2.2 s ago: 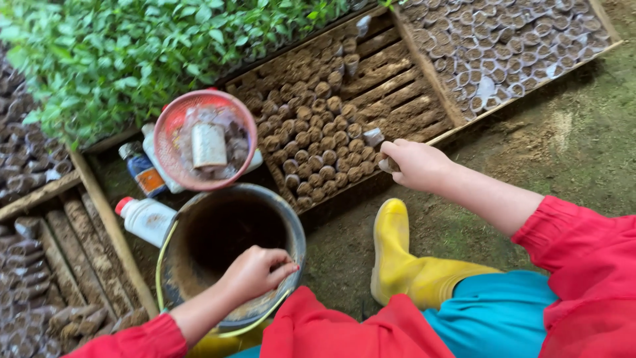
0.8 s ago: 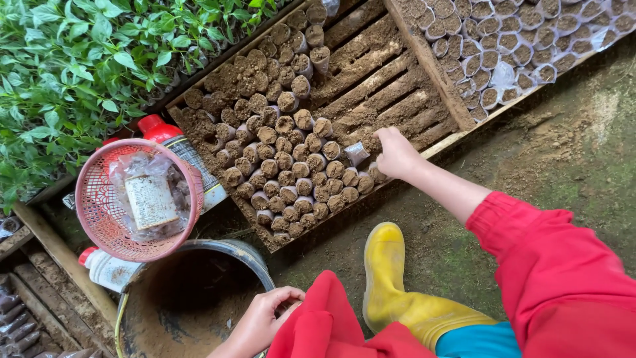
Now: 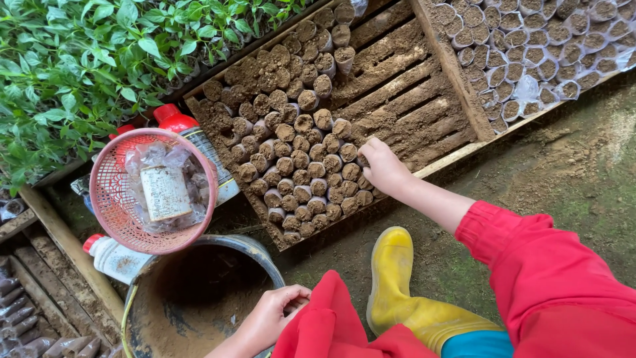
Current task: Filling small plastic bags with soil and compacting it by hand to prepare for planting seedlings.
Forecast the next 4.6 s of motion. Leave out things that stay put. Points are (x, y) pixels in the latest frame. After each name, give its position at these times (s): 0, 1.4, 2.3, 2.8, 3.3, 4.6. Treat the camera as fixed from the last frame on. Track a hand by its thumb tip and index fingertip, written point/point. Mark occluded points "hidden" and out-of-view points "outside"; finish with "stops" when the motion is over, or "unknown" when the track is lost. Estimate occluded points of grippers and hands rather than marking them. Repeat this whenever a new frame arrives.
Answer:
small soil-filled plastic bag with pale rim: (364, 159) (364, 161) (368, 201) stops
small clear plastic seedling bag: hidden hidden hidden hidden (253, 259) (243, 289)
left hand: (305, 311)/(313, 305) (304, 310)/(312, 306) outside outside outside/(220, 333) (222, 307)/(217, 296)
right hand: (369, 169)/(361, 155) (374, 160)/(370, 155) (332, 269)/(327, 257) (277, 262)/(279, 255) (262, 258)/(265, 249) (253, 280)/(258, 257)

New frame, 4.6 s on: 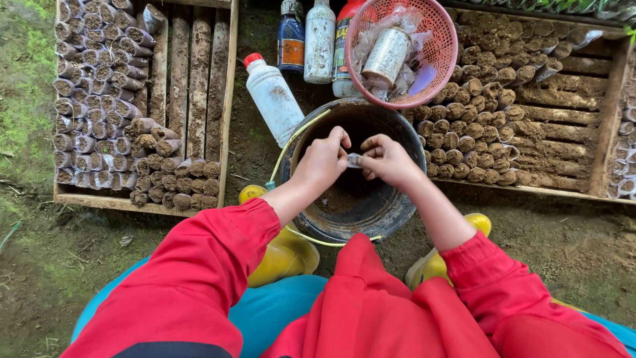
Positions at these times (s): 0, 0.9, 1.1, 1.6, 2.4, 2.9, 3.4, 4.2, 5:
left hand: (342, 159)/(346, 148) (340, 161)/(345, 155) (339, 164)/(345, 154) (342, 168)/(346, 153) (346, 166)/(355, 152) (343, 168)/(353, 153) (345, 165)/(353, 150) (346, 165)/(354, 149) (356, 174)/(365, 146)
right hand: (359, 161)/(365, 149) (351, 190)/(355, 176) (357, 171)/(360, 158) (353, 175)/(353, 156) (341, 185)/(341, 177) (360, 163)/(368, 159) (366, 161)/(367, 150) (366, 162)/(364, 143) (365, 161)/(369, 144)

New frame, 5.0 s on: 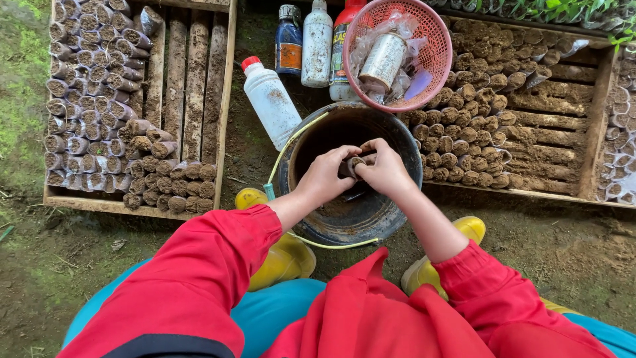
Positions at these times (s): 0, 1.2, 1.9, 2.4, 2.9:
small clear plastic seedling bag: (353, 167) (342, 163) (343, 165) (344, 166) (342, 155)
right hand: (360, 167)/(364, 150) (365, 170)/(360, 152) (362, 168)/(343, 148) (367, 177)/(350, 167) (393, 166)/(372, 160)

